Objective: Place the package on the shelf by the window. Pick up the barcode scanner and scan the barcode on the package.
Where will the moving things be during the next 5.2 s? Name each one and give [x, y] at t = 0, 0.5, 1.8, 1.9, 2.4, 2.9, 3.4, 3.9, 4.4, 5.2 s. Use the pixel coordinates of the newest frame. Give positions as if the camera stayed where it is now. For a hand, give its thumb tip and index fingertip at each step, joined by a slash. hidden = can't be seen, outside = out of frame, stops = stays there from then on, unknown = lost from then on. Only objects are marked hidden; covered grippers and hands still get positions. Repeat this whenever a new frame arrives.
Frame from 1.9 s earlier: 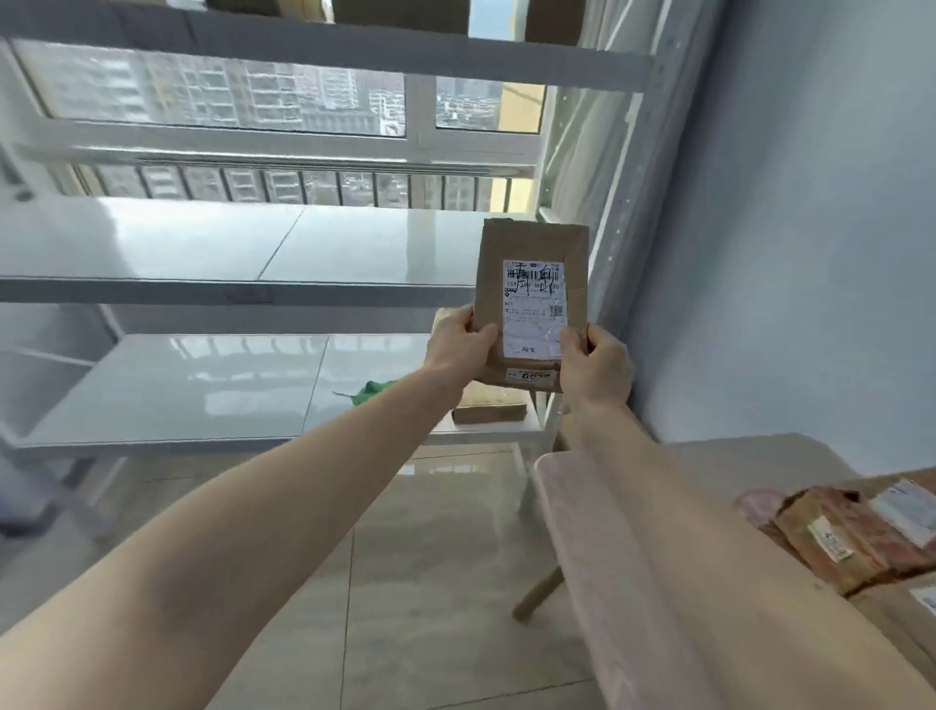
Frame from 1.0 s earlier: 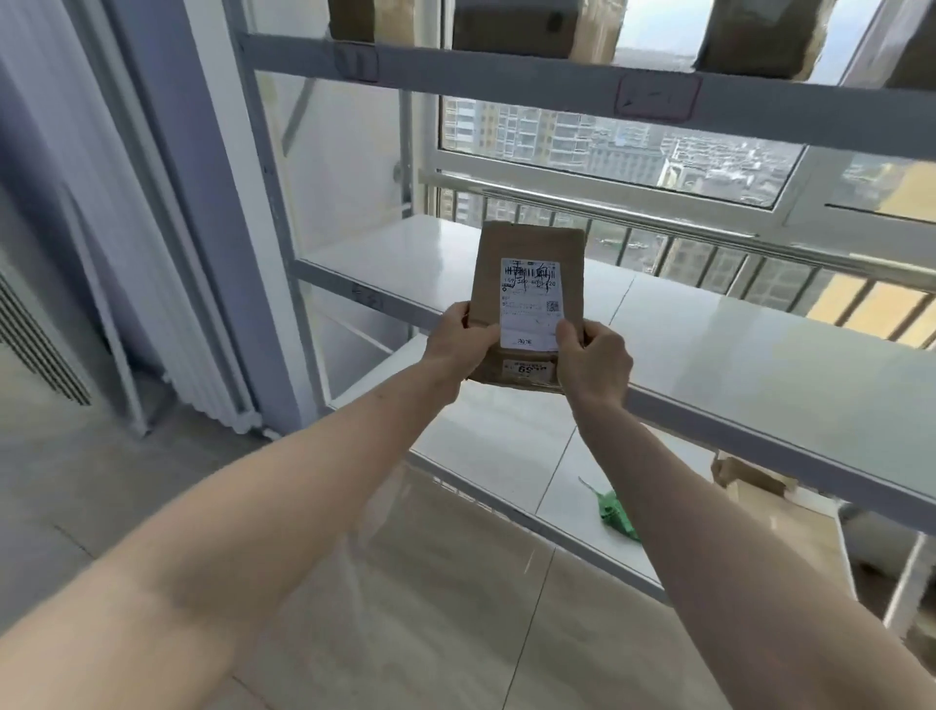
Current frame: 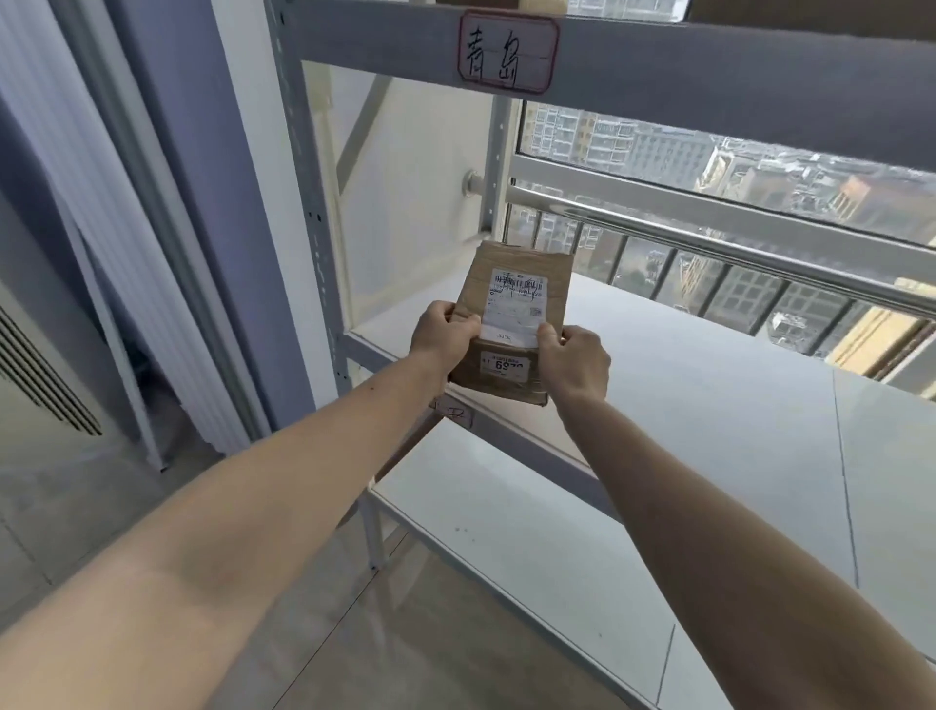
small cardboard box with a numbered side sticker: [510, 322] [504, 330] [506, 327] [504, 325] [488, 315] [488, 315] hidden hidden hidden hidden
left hand: [474, 317]/[467, 312] [442, 291]/[445, 288] [449, 257]/[426, 241] [463, 255]/[442, 237] [588, 289]/[580, 268] outside unknown
right hand: [547, 320]/[544, 335] [499, 299]/[499, 318] [505, 290]/[522, 314] [516, 291]/[536, 314] [650, 345]/[663, 368] outside unknown

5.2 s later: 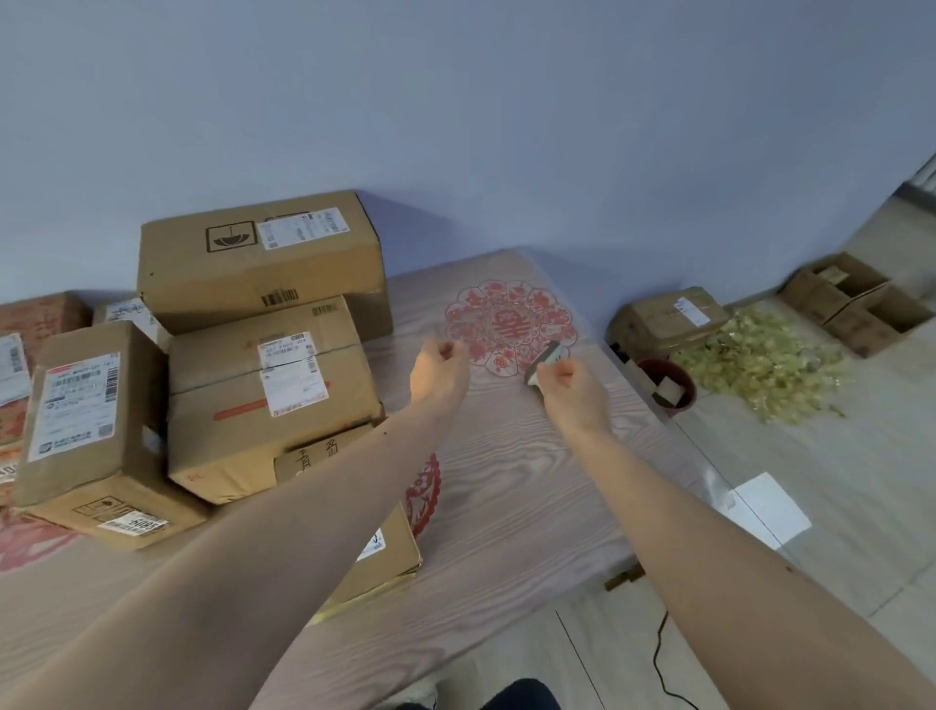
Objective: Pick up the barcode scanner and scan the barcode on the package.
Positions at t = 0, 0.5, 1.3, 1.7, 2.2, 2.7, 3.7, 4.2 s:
gray corded barcode scanner: [544, 363] [549, 382] [503, 367] [421, 380] [400, 475] [400, 479] [372, 518] [372, 517]
left hand: [456, 341]/[452, 342] [472, 364]/[468, 373] [431, 370]/[429, 380] [327, 421]/[319, 424] [321, 554]/[296, 539] [332, 565]/[310, 552] [323, 585]/[315, 560] [323, 586]/[311, 561]
right hand: [540, 363]/[548, 371] [537, 392]/[568, 379] [499, 387]/[507, 380] [410, 407]/[421, 397] [376, 515]/[391, 500] [384, 520]/[391, 511] [346, 540]/[355, 554] [344, 535]/[358, 550]

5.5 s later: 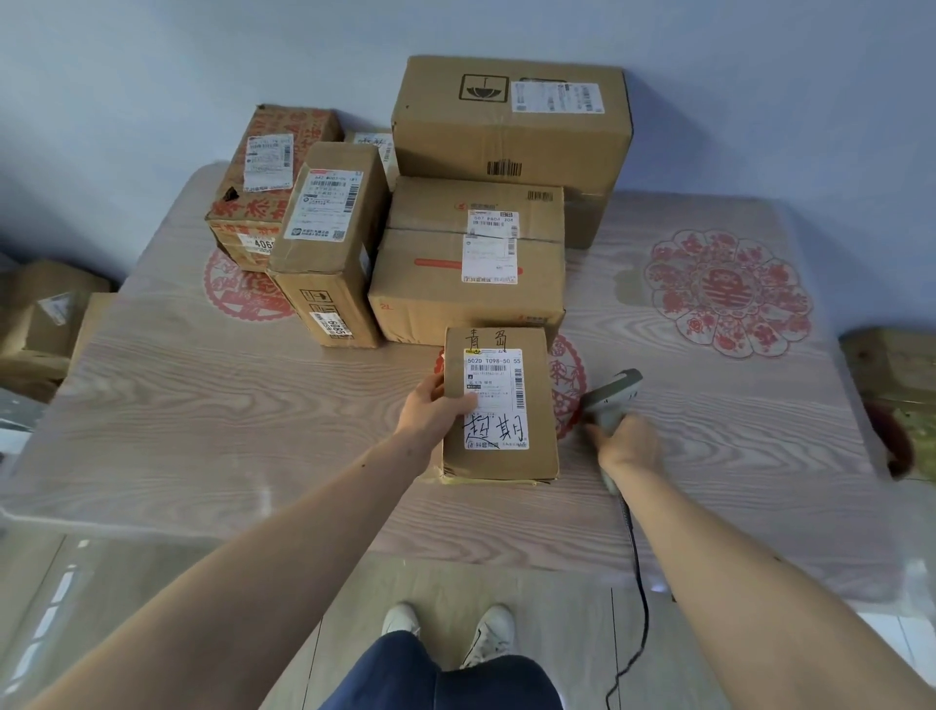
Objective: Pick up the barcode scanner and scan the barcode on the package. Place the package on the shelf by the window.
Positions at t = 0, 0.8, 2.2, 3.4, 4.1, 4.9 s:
small yellow-taped box with a handwritten label: [497, 405] [491, 402] outside hidden hidden hidden
gray corded barcode scanner: [608, 410] [605, 439] stops
left hand: [473, 401]/[456, 378] [470, 398]/[465, 396] outside unknown
right hand: [585, 421]/[599, 445] [522, 381]/[528, 394] outside unknown

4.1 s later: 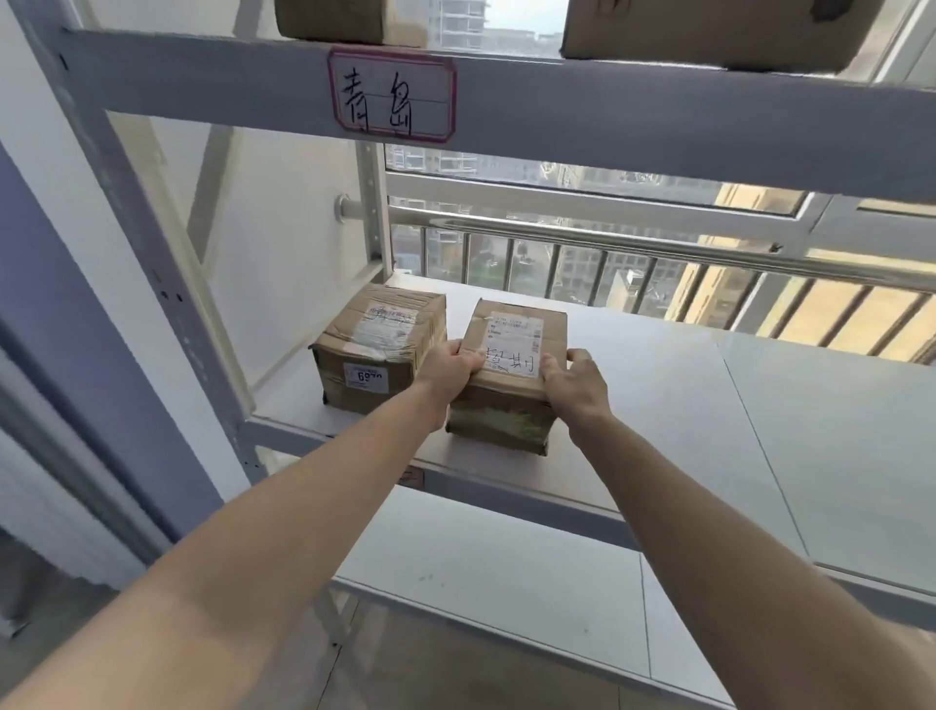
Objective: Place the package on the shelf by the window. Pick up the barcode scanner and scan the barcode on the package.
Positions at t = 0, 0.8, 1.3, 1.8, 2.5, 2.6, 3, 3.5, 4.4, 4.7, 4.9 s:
left hand: [482, 358]/[488, 351] [478, 337]/[461, 336] [612, 316]/[608, 302] outside unknown
right hand: [544, 351]/[554, 354] [541, 339]/[556, 349] [700, 372]/[700, 382] outside unknown

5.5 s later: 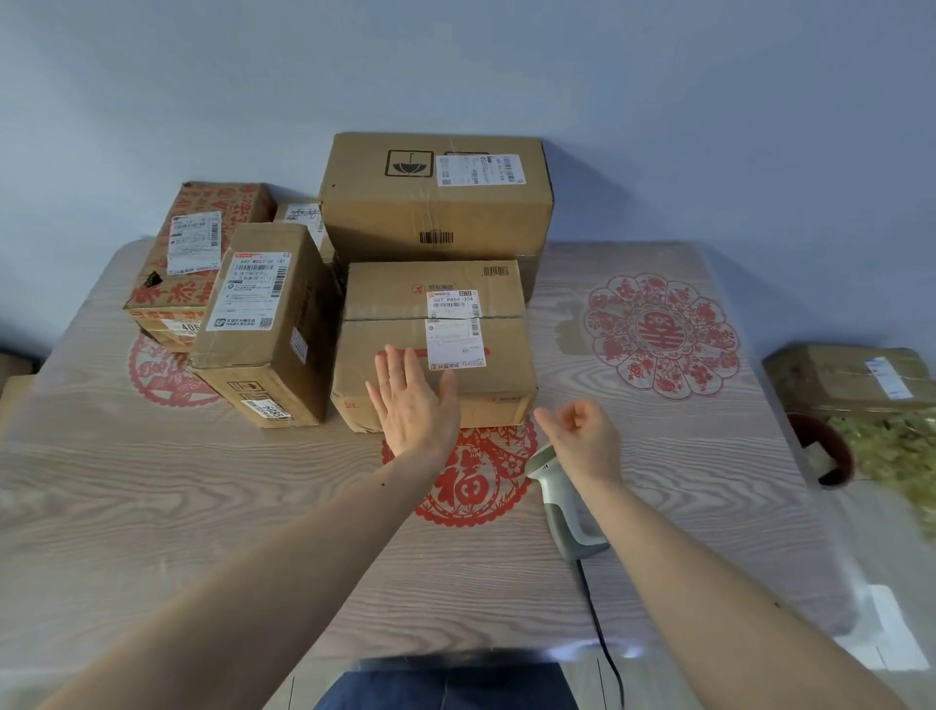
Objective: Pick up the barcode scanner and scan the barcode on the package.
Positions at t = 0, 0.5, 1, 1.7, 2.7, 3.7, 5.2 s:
gray corded barcode scanner: [563, 502] [557, 481] [571, 414] [548, 361] [504, 360] [511, 349] [621, 416]
wide cardboard box with a red stripe: [434, 343] [434, 342] [435, 343] [483, 368] [497, 364] [496, 363] [484, 365]
left hand: [444, 367]/[402, 344] [473, 372]/[439, 344] [398, 345]/[365, 319] [458, 376]/[433, 323] [413, 342]/[396, 321] [411, 342]/[394, 321] [432, 320]/[376, 334]
right hand: [537, 412]/[554, 424] [528, 499]/[566, 488] [551, 437]/[566, 426] [522, 385]/[532, 390] [471, 350]/[484, 368] [478, 333]/[486, 352] [598, 419]/[641, 428]

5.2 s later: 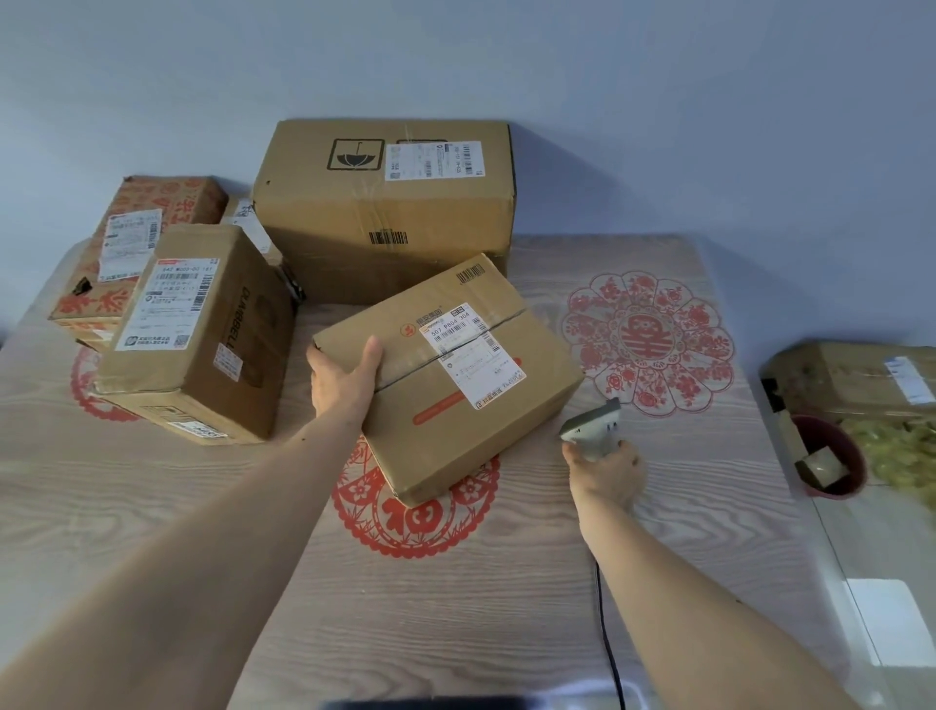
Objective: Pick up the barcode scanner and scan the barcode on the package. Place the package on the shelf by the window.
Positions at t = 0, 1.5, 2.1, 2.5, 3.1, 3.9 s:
gray corded barcode scanner: [594, 435] [608, 545] hidden hidden hidden hidden
wide cardboard box with a red stripe: [446, 376] [270, 389] outside hidden hidden hidden
left hand: [376, 333]/[321, 345] [123, 425]/[97, 405] unknown
right hand: [567, 439]/[615, 448] [440, 353]/[487, 346] outside unknown

